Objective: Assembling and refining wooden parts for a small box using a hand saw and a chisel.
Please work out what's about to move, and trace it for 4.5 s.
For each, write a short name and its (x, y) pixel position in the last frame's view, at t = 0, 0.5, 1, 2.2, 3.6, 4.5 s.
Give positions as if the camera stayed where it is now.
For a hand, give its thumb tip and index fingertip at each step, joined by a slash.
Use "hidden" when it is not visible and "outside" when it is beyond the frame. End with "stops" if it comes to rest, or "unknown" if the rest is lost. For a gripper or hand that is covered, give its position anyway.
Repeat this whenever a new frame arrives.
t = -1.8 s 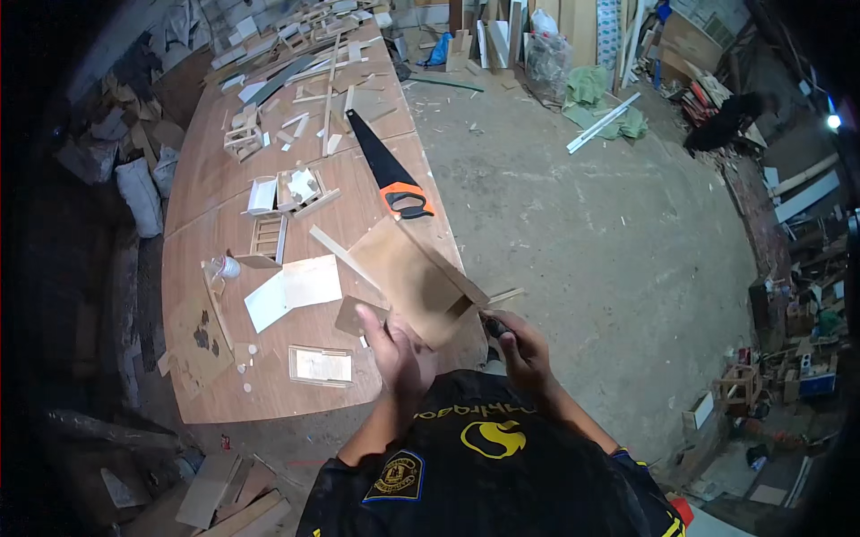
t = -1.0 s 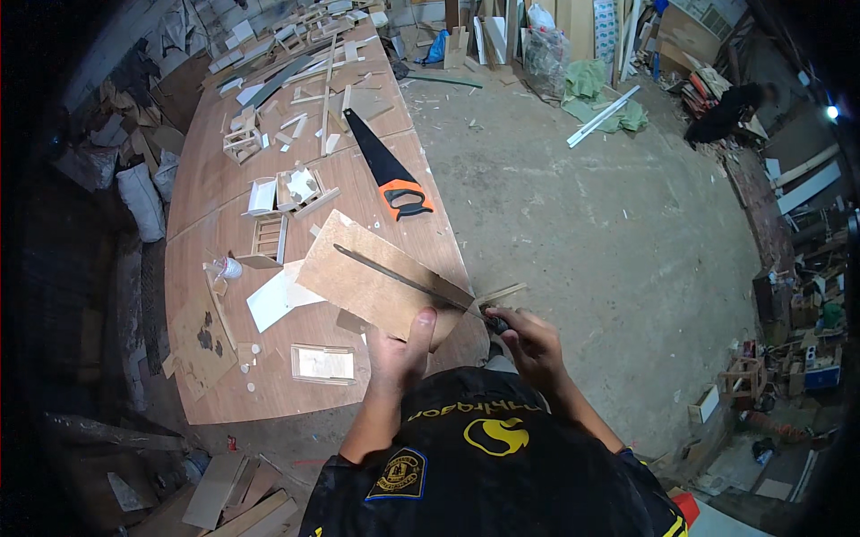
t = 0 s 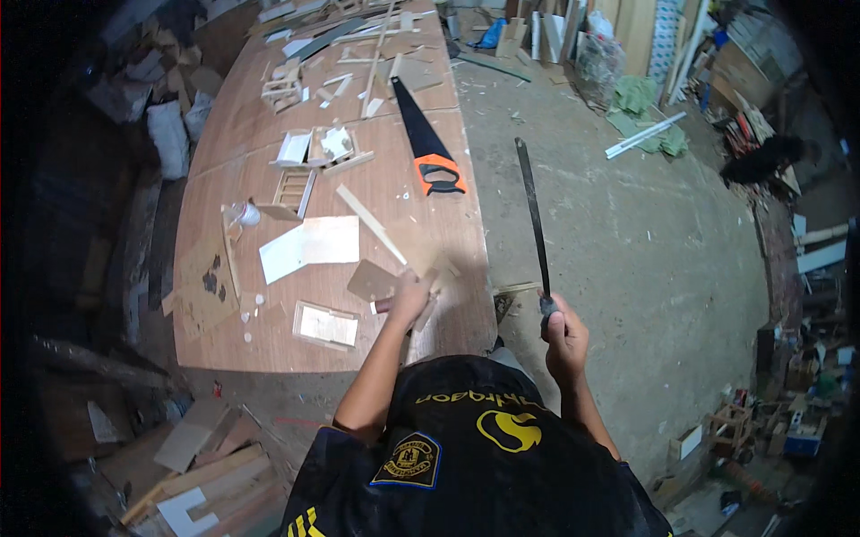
thin saw blade with dark handle: (536, 231) (510, 254) (512, 240) (587, 271) (599, 284) (607, 293)
small light plywood panel: (421, 251) (458, 283) stops
dark red sanding block: (383, 306) (383, 306) (390, 290) (591, 310) (603, 320) (586, 301)
left hand: (434, 266)/(436, 276) (428, 296)/(414, 281) (404, 290)/(390, 288) (590, 285)/(610, 283) (604, 294)/(615, 292) (583, 281)/(602, 272)
right hand: (554, 311)/(543, 292) (546, 314)/(524, 310) (556, 308)/(530, 310) (627, 338)/(617, 332) (647, 342)/(644, 331) (648, 343)/(650, 324)

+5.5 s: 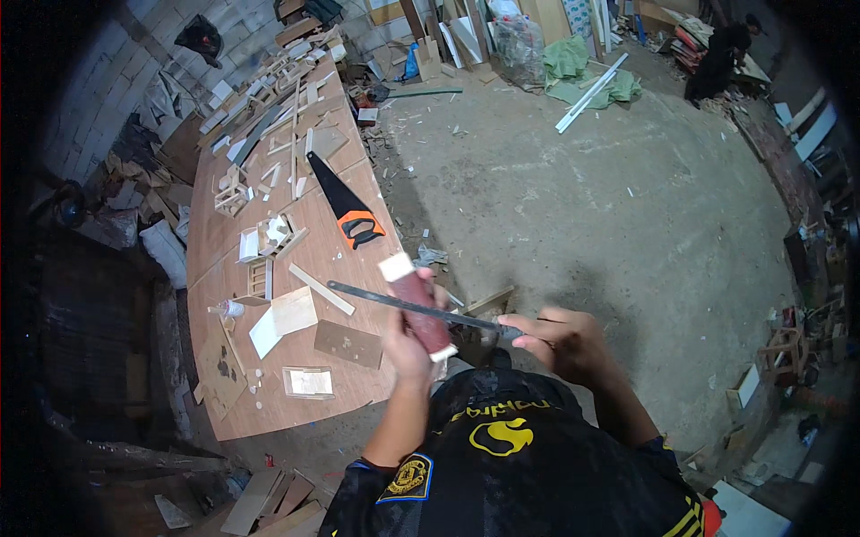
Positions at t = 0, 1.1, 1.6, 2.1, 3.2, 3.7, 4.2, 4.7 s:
thin saw blade with dark handle: (423, 310) (426, 317) (427, 322) (424, 321) (427, 310) (401, 315) (367, 324) (325, 328)
dark red sanding block: (418, 307) (390, 310) (390, 313) (425, 320) (463, 315) (457, 324) (419, 331) (343, 327)
left hand: (388, 294)/(423, 274) (366, 300)/(396, 279) (371, 304)/(394, 280) (401, 307)/(429, 289) (439, 303)/(480, 288) (420, 301)/(461, 289) (394, 307)/(434, 299) (346, 319)/(374, 304)
right hand: (518, 347)/(509, 320) (521, 350)/(511, 327) (519, 353)/(509, 329) (517, 351)/(506, 324) (522, 344)/(514, 315) (500, 345)/(489, 316) (463, 357)/(445, 328) (415, 357)/(389, 332)

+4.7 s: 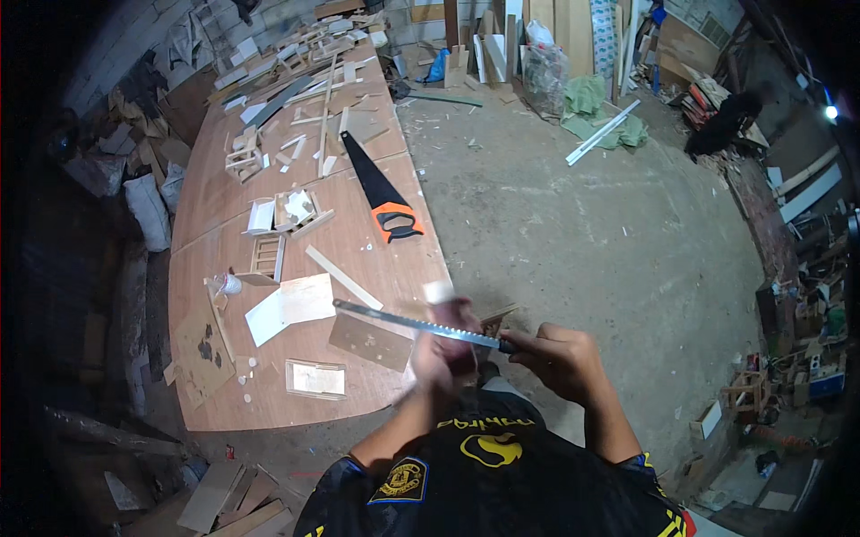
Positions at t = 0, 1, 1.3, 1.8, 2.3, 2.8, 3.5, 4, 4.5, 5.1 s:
thin saw blade with dark handle: (419, 325) (367, 284) (377, 303) (529, 268) (451, 311) (424, 296) (517, 287) (541, 298) (531, 286) (491, 307)
small light plywood panel: (427, 322) (427, 322) (427, 322) (427, 322) (427, 322) (427, 322) (444, 326) (439, 320) (445, 323) (465, 328)
dark red sanding block: (450, 326) (423, 316) (400, 313) (287, 302) (392, 284) (404, 266) stops
left hand: (441, 317)/(471, 305) (393, 297)/(428, 284) (374, 298)/(404, 283) (270, 292)/(285, 272) (376, 275)/(387, 280) (450, 329)/(465, 316) (449, 331)/(452, 301) (438, 324)/(436, 304) (449, 335)/(437, 321) (472, 336)/(457, 300)
right hand: (520, 361)/(506, 335) (456, 327)/(454, 314) (470, 336)/(468, 320) (572, 334)/(567, 326) (500, 361)/(492, 363) (489, 349)/(472, 357) (537, 345)/(517, 344) (557, 353)/(539, 351) (550, 339)/(533, 339) (508, 349)/(505, 326)

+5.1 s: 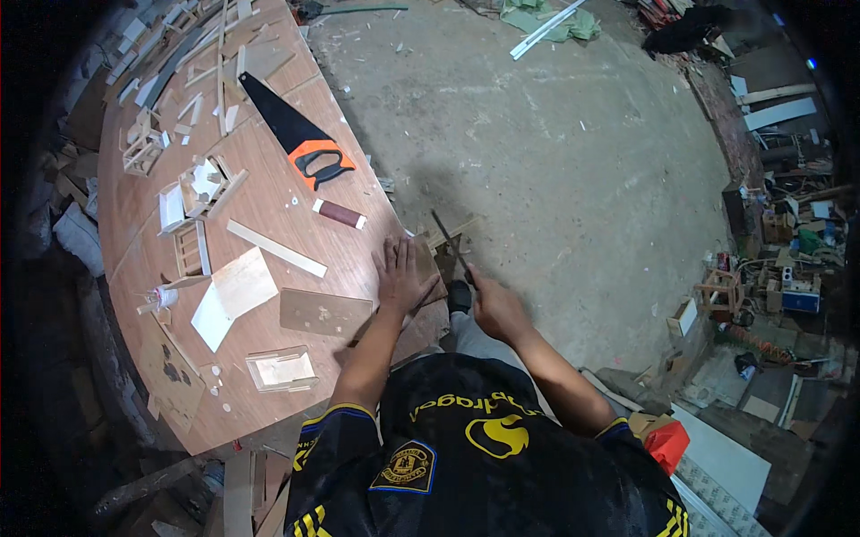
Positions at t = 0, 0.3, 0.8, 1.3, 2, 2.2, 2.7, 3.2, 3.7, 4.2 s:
thin saw blade with dark handle: (453, 247) (431, 251) (423, 249) (419, 240) (419, 247) (419, 248) (419, 244) (421, 245) (425, 248) (429, 250)
left hand: (436, 277)/(410, 239) (440, 275)/(413, 239) (437, 278)/(410, 244) (436, 281)/(411, 245) (431, 280)/(411, 246) (417, 255)/(404, 239) (408, 239)/(396, 233) (412, 240)/(398, 230) stops
right hand: (482, 295)/(475, 268) (460, 290)/(451, 261) (452, 291)/(443, 267) (437, 266)/(441, 264) (434, 263)/(438, 267) (431, 260)/(438, 272) (427, 264)/(431, 268) (435, 274)/(434, 262) (457, 282)/(443, 259) (458, 290)/(439, 258)

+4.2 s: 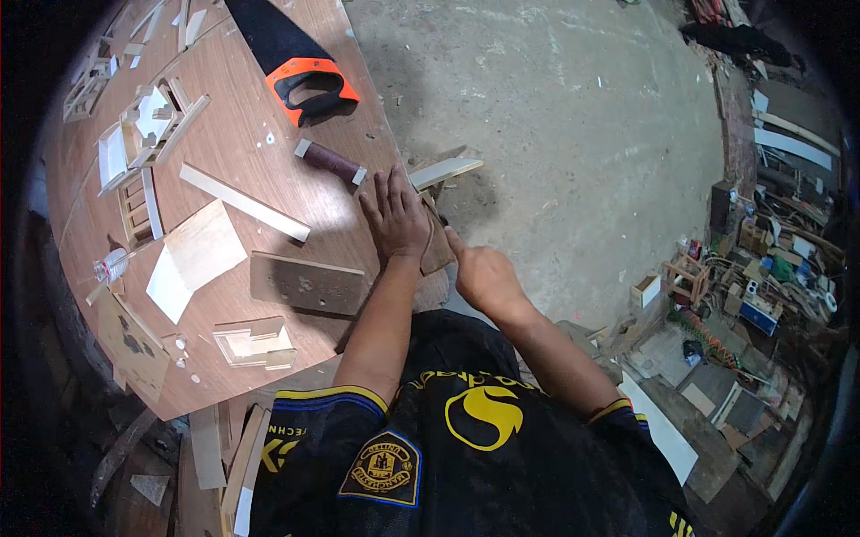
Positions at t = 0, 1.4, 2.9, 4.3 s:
thin saw blade with dark handle: (441, 219) (427, 204) (422, 193) (419, 182)
small light plywood panel: (435, 242) (430, 245) (418, 233) (418, 235)
left hand: (418, 200)/(401, 177) (421, 203)/(403, 177) (407, 180)/(399, 175) (408, 177)/(403, 176)
right hand: (469, 272)/(452, 230) (445, 232)/(436, 212) (439, 239)/(429, 204) (435, 211)/(428, 194)

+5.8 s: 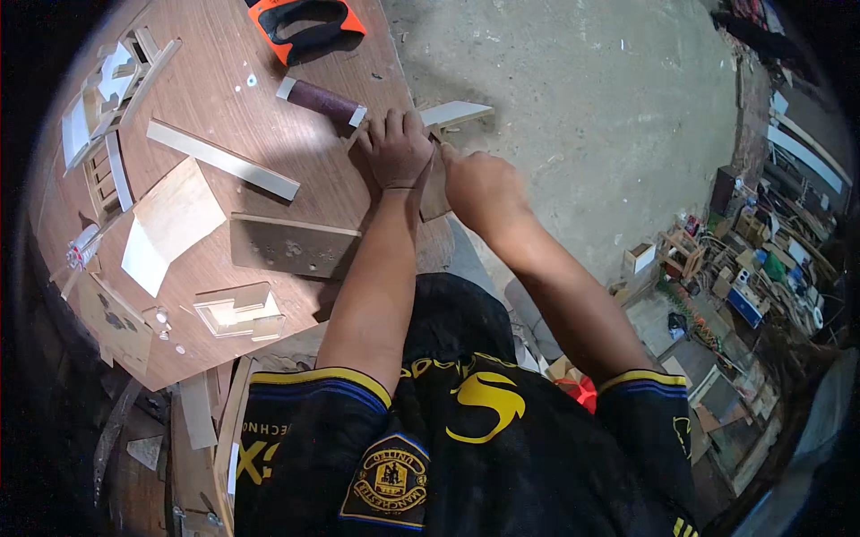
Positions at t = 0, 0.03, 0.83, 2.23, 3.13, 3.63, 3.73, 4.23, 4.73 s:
left hand: (417, 123)/(409, 122) (417, 124)/(408, 122) (415, 127)/(404, 124) (414, 124)/(404, 120) (434, 169)/(421, 128) (441, 193)/(422, 133) (435, 190)/(421, 133) (427, 180)/(421, 131) (426, 177)/(420, 130)
right hand: (450, 162)/(444, 156) (450, 162)/(445, 156) (450, 161)/(445, 148) (449, 161)/(447, 155) (455, 169)/(452, 159) (454, 178)/(450, 156) (456, 179)/(450, 154) (452, 177)/(449, 154) (457, 183)/(450, 159)

